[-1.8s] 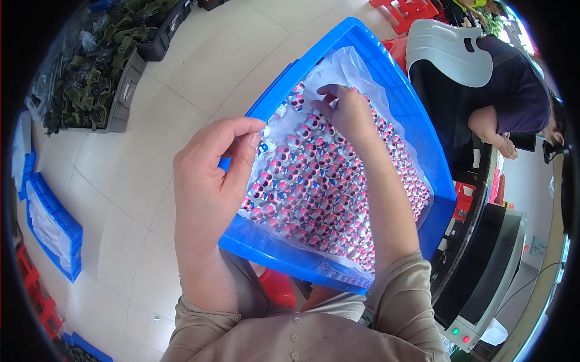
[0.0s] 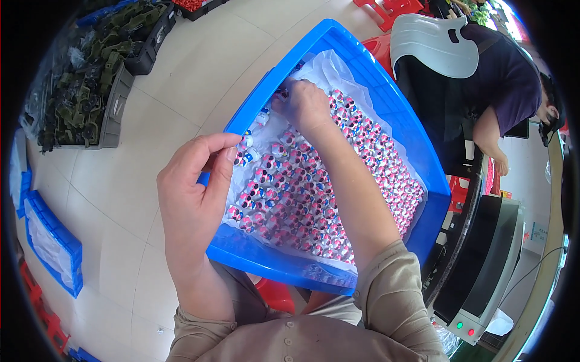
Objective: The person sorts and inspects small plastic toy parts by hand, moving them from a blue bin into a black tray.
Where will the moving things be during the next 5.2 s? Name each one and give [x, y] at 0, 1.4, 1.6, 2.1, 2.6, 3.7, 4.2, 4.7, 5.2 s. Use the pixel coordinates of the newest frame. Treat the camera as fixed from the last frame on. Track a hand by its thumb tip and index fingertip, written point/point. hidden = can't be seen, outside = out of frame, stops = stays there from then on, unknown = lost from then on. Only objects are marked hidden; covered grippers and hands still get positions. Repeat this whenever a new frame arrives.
small white, pink and blue toy figure: [283, 92] hidden [281, 110] [331, 82] [320, 81] [328, 78] [318, 74] [313, 76] [313, 76]
right hand: [278, 104]/[285, 91] [264, 131]/[268, 111] [271, 116]/[274, 103] [327, 86]/[331, 80] [320, 90]/[318, 81] [335, 72]/[335, 74] [329, 77]/[337, 86] [332, 79]/[340, 85] [240, 170]/[245, 151]

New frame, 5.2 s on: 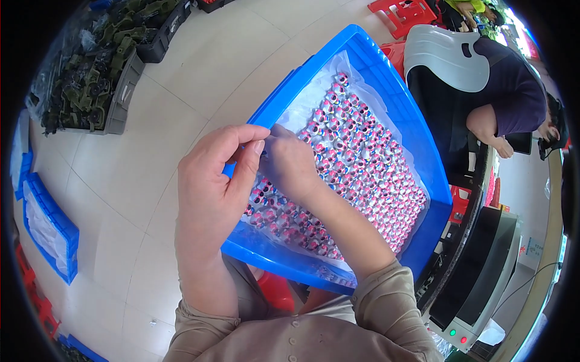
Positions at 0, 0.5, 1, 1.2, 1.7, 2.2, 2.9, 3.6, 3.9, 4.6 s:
small white, pink and blue toy figure: [267, 151] [267, 151] [267, 151] [267, 151] [267, 151] [267, 151] [263, 173] hidden hidden hidden
left hand: [258, 144]/[260, 133] [257, 141]/[260, 132] [256, 143]/[258, 135] [259, 144]/[260, 136] [258, 143]/[260, 135] [257, 144]/[258, 136] [261, 142]/[262, 134] [216, 132]/[218, 123] [213, 120]/[217, 112] [372, 234]/[375, 229]
right hand: [254, 165]/[260, 146] [239, 199]/[246, 188] [238, 205]/[244, 199] [240, 204]/[244, 192] [245, 210]/[245, 203] [247, 203]/[252, 193] [242, 185]/[248, 177] [281, 190]/[285, 181] [487, 239]/[487, 237] [451, 262]/[460, 259]

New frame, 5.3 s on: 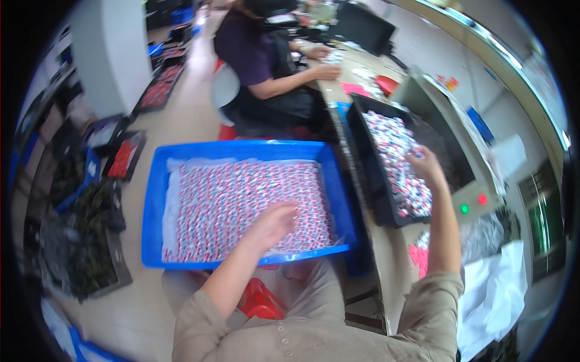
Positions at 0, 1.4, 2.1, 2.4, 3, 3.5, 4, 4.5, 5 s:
handful of white, pink and blue toy figures: [417, 153] [172, 223] [147, 215] stops
left hand: [292, 209]/[295, 205] [169, 218]/[175, 210] [135, 205]/[142, 199] [137, 206]/[144, 200] [138, 206]/[149, 197] [144, 207]/[154, 199] [134, 210]/[142, 200] stops
right hand: [408, 159]/[412, 154] [171, 225]/[167, 217] [179, 250]/[179, 243] [184, 246]/[181, 245] [178, 203]/[177, 198] [152, 222]/[149, 216] [178, 237]/[181, 236] [189, 240]/[190, 239] [161, 218]/[158, 206]

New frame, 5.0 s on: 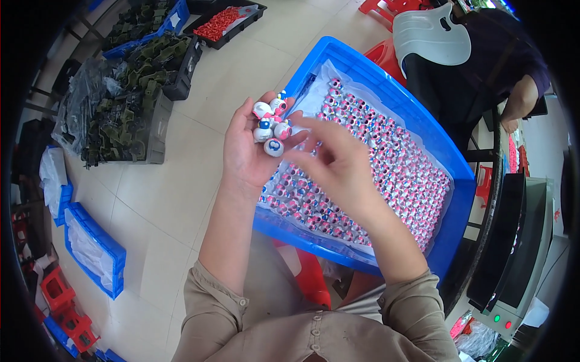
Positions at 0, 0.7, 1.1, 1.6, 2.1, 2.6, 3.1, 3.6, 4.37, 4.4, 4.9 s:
handful of white, pink and blue toy figures: [272, 124] [261, 114] [264, 115] [267, 116] [267, 116] [271, 118] [265, 116] [262, 116] [266, 116] [265, 116] [269, 121]
small white, pink and blue toy figure: [283, 130] [276, 123] [278, 125] [280, 127] [280, 127] [290, 128] [316, 116] hidden hidden hidden hidden
left hand: [250, 102]/[274, 97] [238, 104]/[259, 91] [239, 101]/[262, 91] [244, 103]/[265, 92] [242, 102]/[266, 92] [252, 102]/[276, 95] [246, 103]/[268, 93] [244, 104]/[265, 95] [250, 102]/[274, 94] [249, 103]/[272, 95] [255, 102]/[282, 96]
right hand: [303, 151]/[307, 128] [288, 165]/[289, 156] [288, 162]/[292, 156] [287, 165]/[288, 158] [298, 154]/[297, 143] [289, 140]/[296, 115] [317, 116]/[316, 115] [286, 148]/[295, 142] [313, 103]/[314, 96] [310, 100]/[310, 91] [289, 119]/[289, 103]

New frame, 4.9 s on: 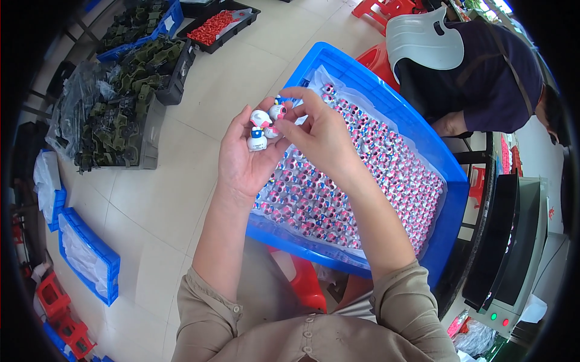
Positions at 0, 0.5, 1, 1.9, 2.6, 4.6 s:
left hand: [249, 107]/[277, 101] [251, 109]/[279, 99] [239, 111]/[262, 105] [245, 112]/[265, 100] [247, 112]/[268, 101] [260, 118]/[278, 99]
right hand: [283, 124]/[283, 109] [286, 115]/[287, 102] [288, 139]/[296, 138] [283, 175]/[283, 168] [273, 187]/[274, 182] [304, 129]/[315, 123]

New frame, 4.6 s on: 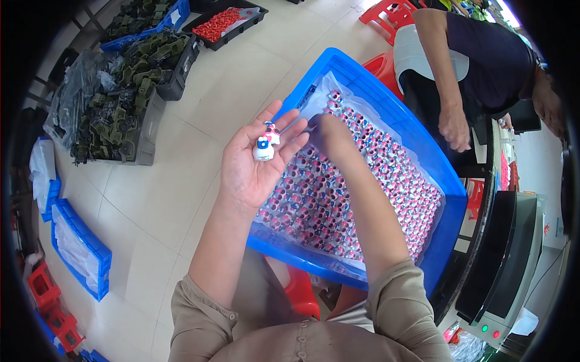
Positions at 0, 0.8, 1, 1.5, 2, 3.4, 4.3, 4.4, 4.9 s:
handful of white, pink and blue toy figures: [266, 144] [270, 169] [262, 164] [256, 148] [273, 148] hidden hidden hidden hidden
small white, pink and blue toy figure: [271, 133] [282, 151] [313, 117] [309, 135] hidden hidden hidden hidden hidden
left hand: [263, 124]/[282, 105] [270, 156]/[300, 126] [268, 150]/[291, 115] [252, 132]/[267, 114] [258, 118]/[289, 112] [241, 123]/[272, 112] [307, 175]/[325, 169] [343, 199]/[357, 195] [386, 247]/[393, 243]
right hand: [305, 136]/[316, 131] [300, 156]/[286, 138] [315, 139]/[311, 123] [305, 142]/[312, 136] [296, 157]/[283, 137] [308, 122]/[304, 115] [496, 262]/[496, 258] [484, 263]/[488, 253] [479, 251]/[484, 245]

